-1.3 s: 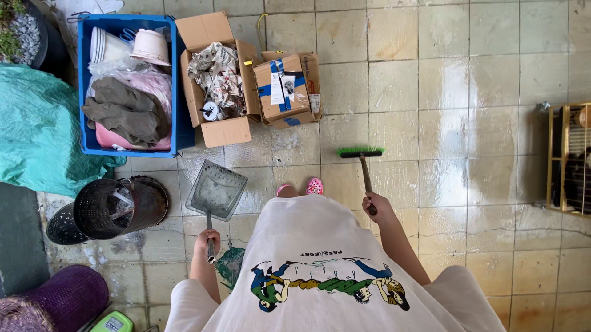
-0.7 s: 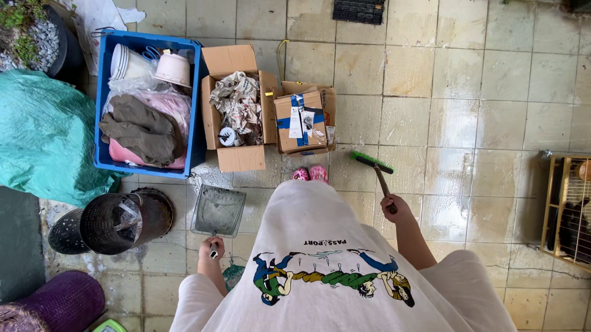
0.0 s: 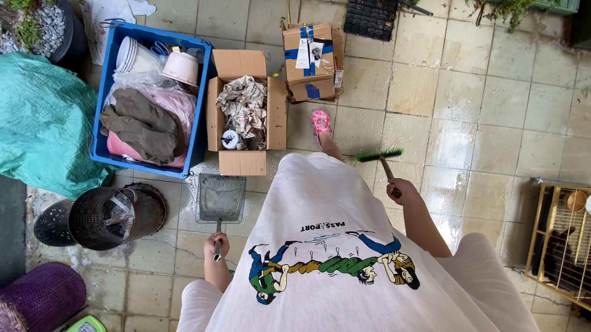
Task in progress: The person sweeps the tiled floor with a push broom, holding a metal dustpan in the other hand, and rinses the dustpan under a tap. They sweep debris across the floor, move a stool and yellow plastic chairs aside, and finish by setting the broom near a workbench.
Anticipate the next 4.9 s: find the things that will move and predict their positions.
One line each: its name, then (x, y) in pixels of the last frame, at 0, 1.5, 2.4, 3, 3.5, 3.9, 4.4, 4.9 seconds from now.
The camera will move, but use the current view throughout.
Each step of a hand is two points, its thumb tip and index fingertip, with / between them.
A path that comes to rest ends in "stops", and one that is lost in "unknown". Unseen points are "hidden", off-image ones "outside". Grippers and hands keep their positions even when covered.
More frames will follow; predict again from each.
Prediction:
green-bristled broom: (380, 156) (311, 2) outside (411, 95) (387, 77) (348, 71) (506, 90) (579, 137)
long-handled metal dustpan: (221, 198) (289, 218) (275, 204) (270, 191) (273, 202) (283, 195) (317, 179) (365, 145)
cardboard box with blue tape: (310, 58) (269, 17) (241, 27) (244, 43) stops
left hand: (217, 222)/(215, 226) (287, 247)/(287, 251) (285, 241)/(283, 242) (268, 233)/(265, 236) (264, 236)/(261, 240) (280, 222)/(278, 224) (317, 216)/(315, 217) (340, 186)/(340, 185)
right hand: (384, 177)/(387, 180) (333, 54)/(335, 56) (330, 40)/(328, 37) (454, 142)/(459, 151) (427, 151)/(429, 158) (391, 115)/(397, 118) (578, 142)/outside (545, 236)/(531, 251)

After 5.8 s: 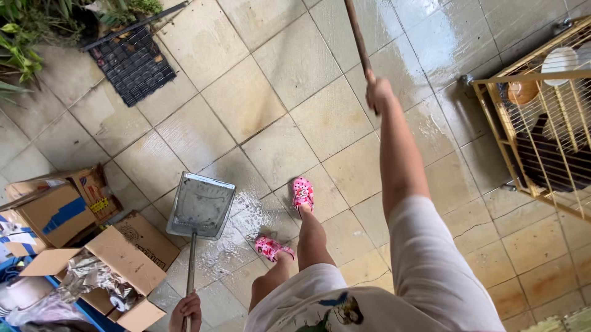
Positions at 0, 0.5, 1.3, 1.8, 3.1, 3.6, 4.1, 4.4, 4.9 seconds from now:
green-bristled broom: (356, 32) (344, 167) (272, 12) (365, 173) (270, 202) (274, 258) (209, 208) (217, 252) (209, 265)
long-handled metal dustpan: (201, 207) (212, 220) (209, 167) (201, 213) (206, 306) (197, 310) (199, 319) outside outside
left hand: (191, 290)/(192, 286) (204, 305)/(204, 303) (210, 260)/(210, 257) (209, 292)/(209, 290) outside outside outside outside outside
right hand: (367, 67)/(368, 94) (384, 286)/(388, 299) (328, 151)/(335, 166) (391, 282)/(391, 302) (356, 293)/(366, 305) outside (230, 223)/(241, 232) outside outside

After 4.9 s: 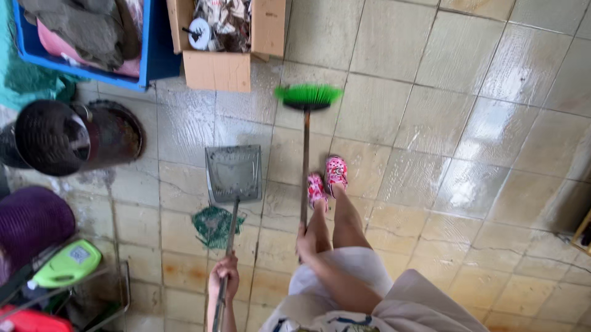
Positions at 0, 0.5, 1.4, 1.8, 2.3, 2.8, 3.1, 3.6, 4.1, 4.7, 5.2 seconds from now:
green-bristled broom: (307, 102) (395, 18) (397, 173) (456, 6) (461, 37) (402, 317) (376, 317) (387, 190) (472, 71) outside (419, 238)
long-handled metal dustpan: (234, 174) (258, 146) (317, 116) (305, 118) (324, 110) (348, 151) (366, 145) (377, 83) (349, 32) (409, 106) (420, 100)
left hand: (224, 258)/(231, 250) (247, 224)/(248, 220) (277, 196)/(280, 191) (272, 185)/(276, 182) (267, 181)/(270, 178) (286, 176)/(284, 175) (296, 162)/(295, 161) (279, 100)/(276, 98) (268, 39)/(263, 37) (336, 93)/(339, 99) (342, 98)/(343, 101)
right hand: (300, 219)/(298, 235) (396, 60)/(394, 81) (397, 289)/(392, 303) (425, 123)/(420, 137) (380, 172)/(377, 175) outside (337, 309)/(333, 312) (327, 167)/(326, 173) (376, 153)/(372, 153) outside (361, 222)/(360, 224)

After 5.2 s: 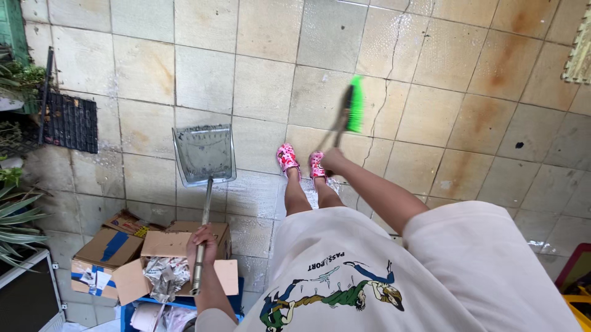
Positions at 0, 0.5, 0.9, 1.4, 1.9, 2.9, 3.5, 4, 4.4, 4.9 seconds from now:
green-bristled broom: (350, 106) (103, 64) (336, 22) (496, 75) (319, 28) (512, 129) (493, 266) (534, 137) outside outside
long-handled metal dustpan: (204, 155) (183, 168) (197, 145) (256, 47) (236, 116) (298, 71) (472, 43) (525, 6) outside outside
left hand: (200, 226)/(204, 222) (176, 229)/(182, 222) (190, 188)/(187, 191) (223, 133)/(224, 130) (218, 175)/(217, 172) (266, 98)/(263, 100) (419, 46)/(418, 43) (478, 11)/(478, 5) outside (565, 5)/(570, 1)
right hand: (328, 169)/(331, 168) (195, 122)/(194, 118) (394, 129)/(393, 115) (456, 119)/(461, 121) (272, 106)/(295, 88) (422, 198)/(423, 198) (460, 269)/(458, 273) (476, 141)/(470, 145) (534, 88)/(527, 89) (541, 173)/(526, 179)

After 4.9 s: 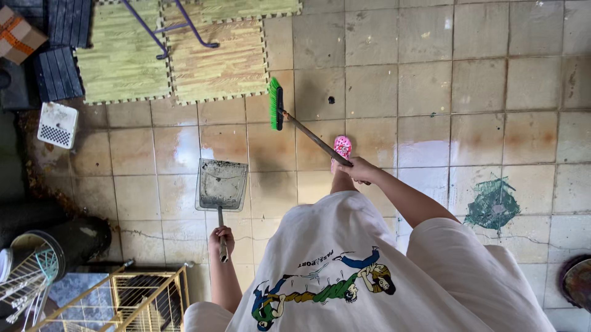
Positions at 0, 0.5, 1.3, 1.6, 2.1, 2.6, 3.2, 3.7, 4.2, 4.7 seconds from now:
green-bristled broom: (279, 107) (307, 52) (417, 23) outside (411, 4) outside (487, 77) (559, 7) (515, 57) (554, 163)
long-handled metal dustpan: (222, 185) (260, 104) (284, 71) (281, 55) (314, 31) (385, 10) (400, 6) outside (443, 13) (473, 48)
left hand: (221, 221)/(219, 223) (247, 163)/(245, 164) (264, 119)/(264, 119) (263, 102)/(264, 102) (293, 69)/(290, 71) (348, 46)/(346, 46) (361, 23)/(359, 22) (403, 2)/(403, 1) (397, 8)/(397, 7) (434, 38)/(433, 37)
right hand: (338, 168)/(346, 172) (368, 86)/(382, 90) (515, 82)/(534, 102) (395, 28)/(407, 38) (497, 50)/(517, 65) (551, 49)/(560, 71) (506, 160)/(500, 187) (521, 98)/(505, 118) (478, 137)/(459, 157) (467, 205)/(452, 209)

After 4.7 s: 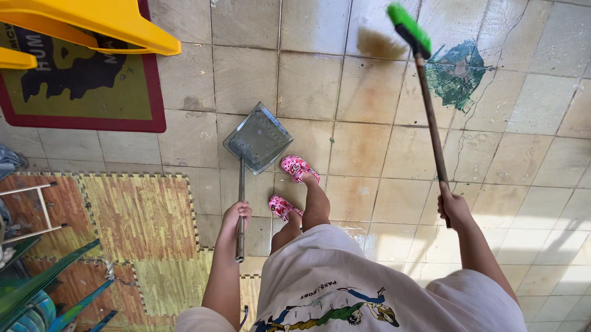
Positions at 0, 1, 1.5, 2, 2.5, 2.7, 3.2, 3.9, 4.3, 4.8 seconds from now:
green-bristled broom: (412, 37) (266, 102) (308, 96) (588, 145) (340, 5) outside (374, 16) outside outside outside
long-handled metal dustpan: (258, 139) (239, 155) (211, 184) (285, 136) (276, 91) (253, 90) (264, 76) (364, 2) (304, 25) (282, 57)
left hand: (250, 199)/(248, 197) (228, 205)/(226, 203) (202, 228)/(198, 229) (248, 193)/(246, 191) (246, 175)/(243, 173) (225, 171)/(223, 170) (237, 140)/(235, 139) (318, 87)/(319, 83) (298, 103)/(294, 102) (278, 125)/(274, 125)
right hand: (439, 182)/(439, 199) (334, 206)/(341, 206) (394, 147)/(407, 151) outside (434, 98)/(441, 109) (349, 56)/(358, 63) (472, 82)/(482, 92) outside outside/(456, 2) outside

